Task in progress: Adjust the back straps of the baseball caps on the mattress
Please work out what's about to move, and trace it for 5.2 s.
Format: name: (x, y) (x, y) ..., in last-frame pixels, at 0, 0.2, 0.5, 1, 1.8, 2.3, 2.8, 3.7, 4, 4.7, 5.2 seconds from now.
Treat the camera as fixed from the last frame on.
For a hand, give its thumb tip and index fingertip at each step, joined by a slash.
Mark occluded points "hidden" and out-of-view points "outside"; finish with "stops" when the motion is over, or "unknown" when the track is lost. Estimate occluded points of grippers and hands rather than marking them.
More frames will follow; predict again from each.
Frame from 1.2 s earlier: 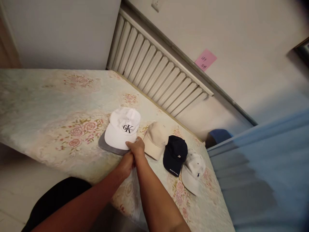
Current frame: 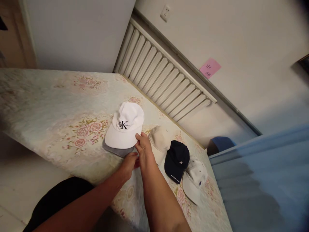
white CK logo baseball cap: (126, 125) (133, 117) (151, 138) (154, 165) (157, 187) (161, 196) (163, 198) outside outside outside outside
right hand: (135, 134)/(136, 132) (144, 132)/(145, 128) (161, 153)/(162, 148) (159, 179)/(161, 174) (178, 193)/(174, 182) (185, 200)/(181, 187) (196, 200)/(190, 187) outside outside outside outside

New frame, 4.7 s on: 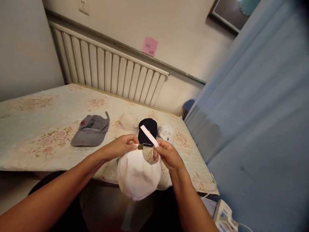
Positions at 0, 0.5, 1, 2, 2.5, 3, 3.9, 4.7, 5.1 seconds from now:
white CK logo baseball cap: (139, 173) (137, 175) (136, 174) (133, 173) (114, 182) (111, 184) (112, 184) (127, 183) (128, 188)
left hand: (139, 147)/(136, 147) (143, 152)/(143, 148) (142, 152)/(144, 148) (132, 144)/(132, 141) (118, 137)/(122, 138) (118, 138)/(122, 140) (120, 140)/(123, 142) (130, 154)/(134, 147) (136, 155)/(138, 151)
right hand: (156, 148)/(155, 148) (144, 148)/(148, 153) (145, 149)/(145, 151) (149, 143)/(147, 141) (138, 143)/(137, 150) (133, 149)/(134, 153) (132, 149)/(132, 154) (134, 148)/(137, 155) (134, 156)/(138, 159)

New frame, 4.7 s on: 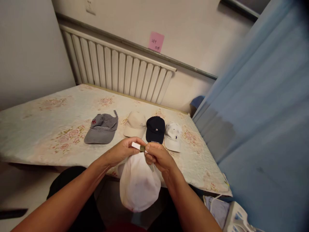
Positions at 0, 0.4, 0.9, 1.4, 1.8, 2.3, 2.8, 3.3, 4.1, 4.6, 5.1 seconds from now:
white CK logo baseball cap: (140, 181) (141, 185) (141, 188) (140, 191) (141, 189) (143, 191) (146, 192) (144, 189) (143, 178) (144, 165) (139, 155)
left hand: (141, 152)/(144, 145) (147, 154)/(148, 149) (147, 157)/(149, 153) (147, 161)/(148, 154) (147, 160)/(147, 155) (147, 165)/(145, 165) (142, 162)/(140, 164) (142, 157)/(141, 159) (139, 141)/(139, 141) (128, 141)/(132, 141) (126, 137)/(129, 136)
right hand: (146, 147)/(148, 153) (145, 154)/(149, 157) (146, 157)/(149, 159) (146, 158)/(149, 161) (147, 158)/(150, 161) (154, 159)/(154, 158) (160, 163)/(158, 162) (161, 168)/(156, 165) (152, 185)/(149, 180) (160, 163)/(158, 162) unknown

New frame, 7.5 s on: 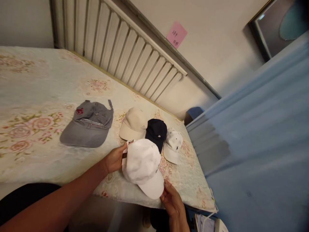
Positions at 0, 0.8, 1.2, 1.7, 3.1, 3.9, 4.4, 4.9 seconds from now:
white CK logo baseball cap: (143, 166) (149, 169) (147, 173) (145, 174) (152, 163) (151, 163) (150, 162) (148, 161)
left hand: (129, 144)/(135, 146) (129, 144)/(135, 150) (130, 146)/(132, 155) (131, 150)/(135, 151) (134, 157)/(140, 153) (133, 150)/(135, 150) (133, 151)/(138, 148) (131, 148)/(136, 143)
right hand: (165, 183)/(164, 180) (165, 180)/(165, 174) (164, 182)/(165, 175) (163, 182)/(164, 174) (166, 179)/(166, 173) (165, 180)/(166, 172) (164, 180)/(164, 173) (162, 179)/(163, 172)

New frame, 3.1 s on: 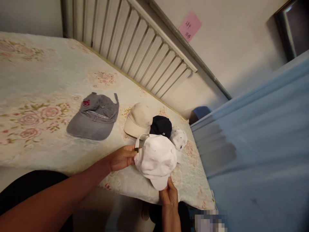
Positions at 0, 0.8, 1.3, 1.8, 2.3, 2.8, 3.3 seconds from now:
left hand: (139, 153)/(144, 149) (137, 146)/(140, 146) (138, 146)/(143, 144) (135, 143)/(141, 139) (135, 145)/(140, 140) (138, 150)/(143, 144) (137, 146)/(142, 142)

